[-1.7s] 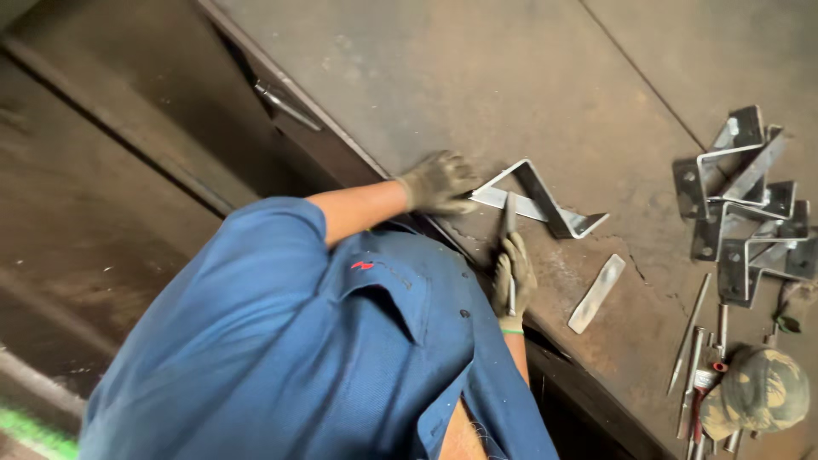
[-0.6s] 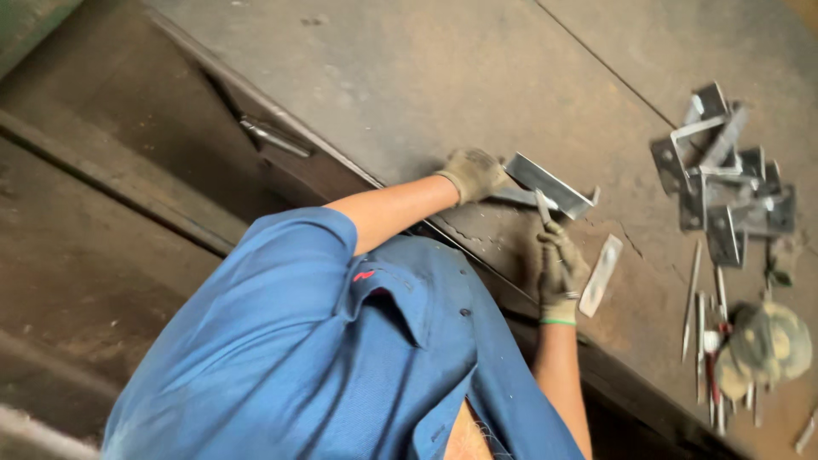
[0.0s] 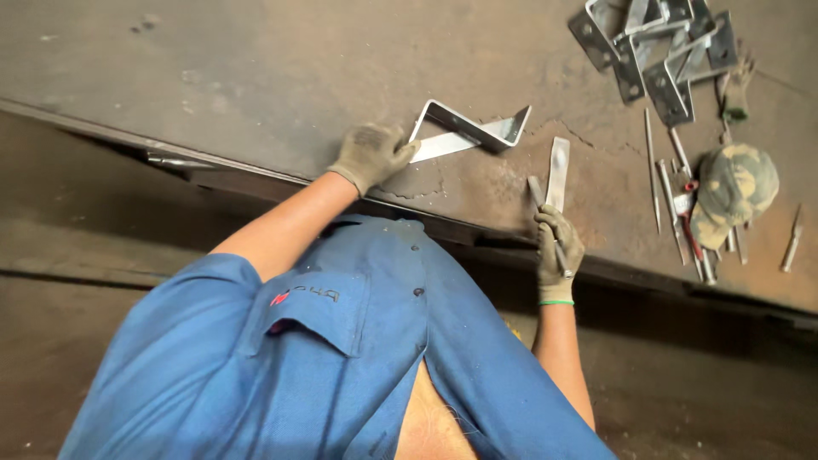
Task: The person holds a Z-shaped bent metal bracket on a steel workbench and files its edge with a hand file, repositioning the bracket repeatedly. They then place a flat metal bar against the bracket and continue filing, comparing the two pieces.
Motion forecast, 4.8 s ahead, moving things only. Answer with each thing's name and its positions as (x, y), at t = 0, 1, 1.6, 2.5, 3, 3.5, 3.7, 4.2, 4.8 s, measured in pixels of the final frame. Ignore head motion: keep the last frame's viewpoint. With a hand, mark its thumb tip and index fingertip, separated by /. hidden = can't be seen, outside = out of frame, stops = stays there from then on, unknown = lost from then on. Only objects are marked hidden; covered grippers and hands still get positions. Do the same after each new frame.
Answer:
Z-shaped metal bracket with diagonal brace: (468, 130) (424, 100) (440, 109) (446, 92) (461, 109) (468, 116) (474, 107) (462, 109) (463, 111)
metal hand file: (548, 225) (540, 229) (537, 227) (547, 216) (506, 174) (466, 168) (457, 143) (452, 157) (440, 140)
left hand: (413, 146)/(394, 147) (435, 35)/(420, 31) (418, 138)/(411, 134) (397, 106)/(390, 74) (410, 109)/(410, 76) (412, 117)/(416, 100) (417, 110)/(427, 84) (397, 117)/(410, 91) (404, 114)/(412, 91)
right hand: (544, 224)/(540, 216) (533, 229)/(530, 220) (531, 228)/(529, 218) (561, 238)/(551, 219) (517, 218)/(533, 190) (475, 191)/(476, 189) (464, 184)/(468, 174) (455, 186)/(460, 177) (456, 182)/(455, 176)

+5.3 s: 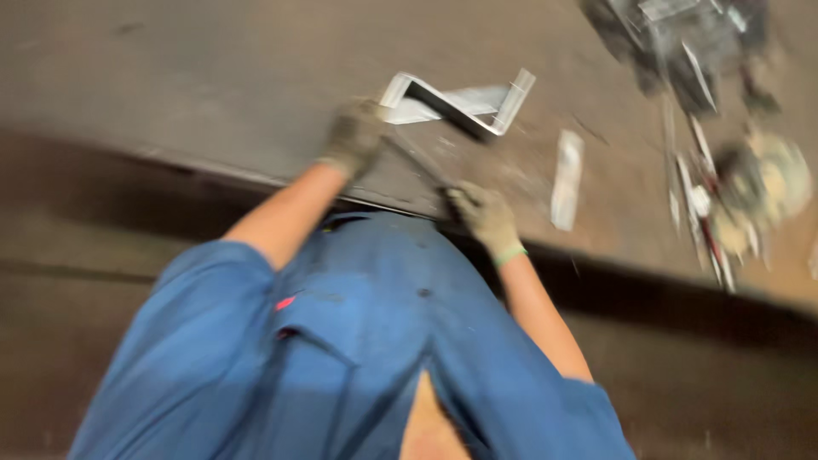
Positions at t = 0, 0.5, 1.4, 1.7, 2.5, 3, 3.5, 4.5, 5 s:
metal hand file: (422, 166) (444, 143) (452, 138) (441, 156) (443, 153) (443, 141) (439, 155) (434, 155) (443, 162)
left hand: (384, 113)/(380, 116) (395, 111)/(395, 87) (396, 112)/(396, 84) (395, 111)/(395, 85) (395, 111)/(398, 84) (395, 114)/(398, 85) (394, 110)/(395, 82) (394, 115)/(394, 89) (396, 114)/(397, 89)
right hand: (452, 191)/(454, 183) (469, 171)/(470, 165) (471, 173)/(467, 171) (472, 177)/(467, 174) (468, 177)/(464, 174) (471, 177)/(468, 172) (463, 180)/(462, 173) (461, 183)/(468, 172) (474, 190)/(477, 180)

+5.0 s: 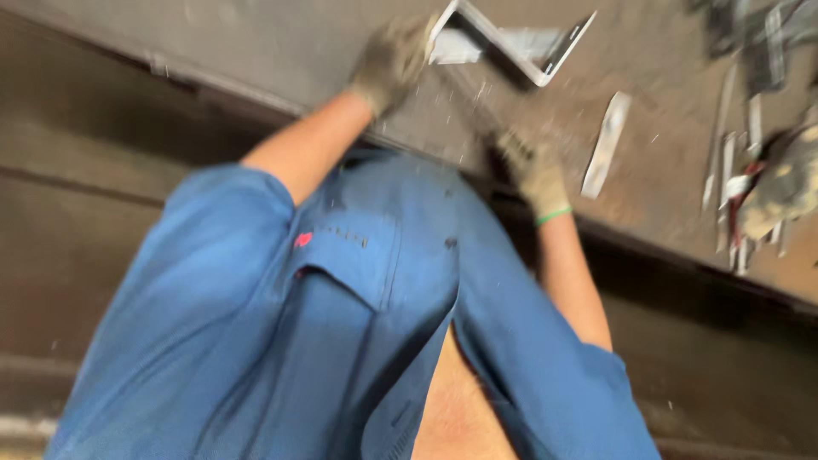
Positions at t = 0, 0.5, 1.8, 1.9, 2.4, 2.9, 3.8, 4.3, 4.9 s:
metal hand file: (473, 107) (461, 103) (473, 89) (465, 81) (460, 80) (482, 105) (465, 113) (464, 104) (463, 104)
left hand: (433, 43)/(437, 14) (430, 42)/(442, 10) (428, 42)/(433, 13) (428, 41)/(433, 12) (427, 40)/(432, 9) (429, 45)/(432, 15) (441, 78)/(457, 31) (437, 57)/(453, 13) (438, 55)/(449, 10)
right hand: (501, 142)/(505, 132) (490, 135)/(493, 127) (486, 124)/(493, 115) (484, 122)/(493, 112) (485, 121)/(494, 111) (494, 142)/(501, 123) (482, 169)/(484, 132) (477, 171)/(476, 127) (481, 160)/(476, 120)

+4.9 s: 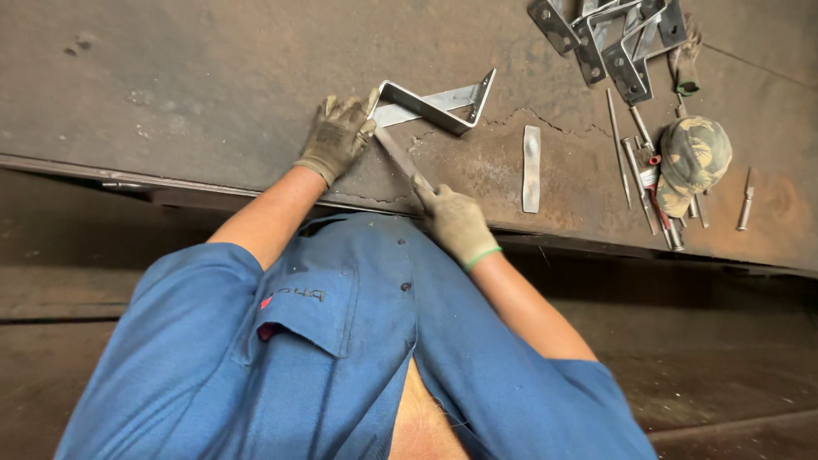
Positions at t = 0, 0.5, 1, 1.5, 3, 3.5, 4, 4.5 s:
metal hand file: (403, 161) (416, 147) (415, 146) (419, 161) (414, 169) (420, 156) (425, 146) (420, 138)
right hand: (431, 205)/(417, 172) (432, 192)/(426, 168) (442, 186)/(434, 170) (442, 183)/(437, 171) (447, 191)/(440, 176) (447, 180)/(441, 166) (450, 179)/(444, 167) (445, 174)/(437, 164)

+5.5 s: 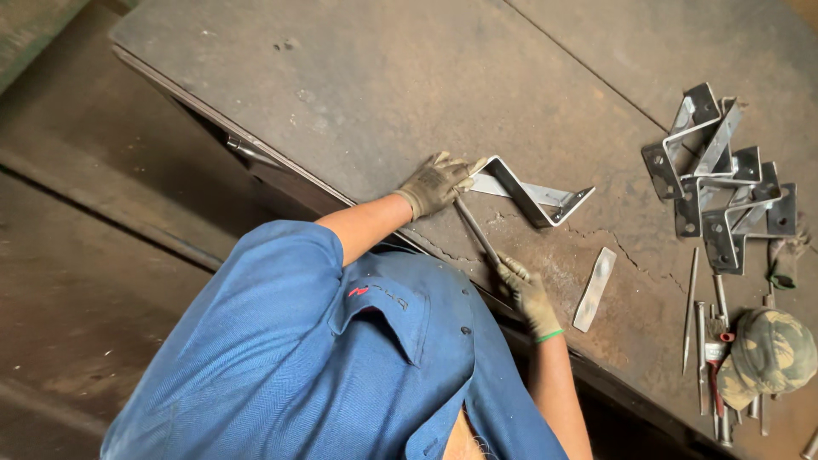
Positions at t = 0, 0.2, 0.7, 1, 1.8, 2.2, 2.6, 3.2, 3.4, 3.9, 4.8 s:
metal hand file: (479, 235) (502, 214) (489, 226) (488, 222) (478, 237) (510, 237) (508, 235) (512, 234) (512, 233) (512, 232) (495, 216)
right hand: (501, 263)/(497, 250) (504, 257)/(502, 243) (504, 257)/(502, 245) (501, 258)/(501, 247) (498, 266)/(496, 253) (516, 272)/(523, 257) (512, 268)/(523, 255) (517, 269)/(526, 256) (516, 269)/(526, 256) (516, 269)/(525, 255) (505, 252)/(510, 239)

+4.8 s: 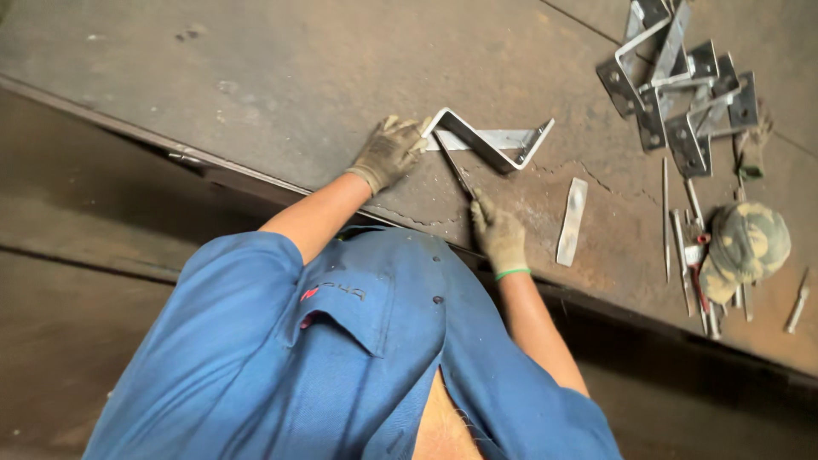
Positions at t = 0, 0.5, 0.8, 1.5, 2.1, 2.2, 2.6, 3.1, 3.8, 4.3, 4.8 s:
metal hand file: (458, 171) (451, 181) (468, 172) (449, 193) (450, 169) (448, 184) (446, 186) (450, 177) (447, 183) (447, 168) (439, 192)
right hand: (475, 206)/(478, 191) (472, 209)/(476, 195) (478, 211)/(484, 200) (476, 222)/(477, 207) (470, 211)/(472, 206) (468, 215)/(472, 210) (466, 215)/(466, 216) (467, 212)/(467, 212) (465, 210)/(466, 208) (466, 208)/(467, 212) (461, 211)/(462, 208)

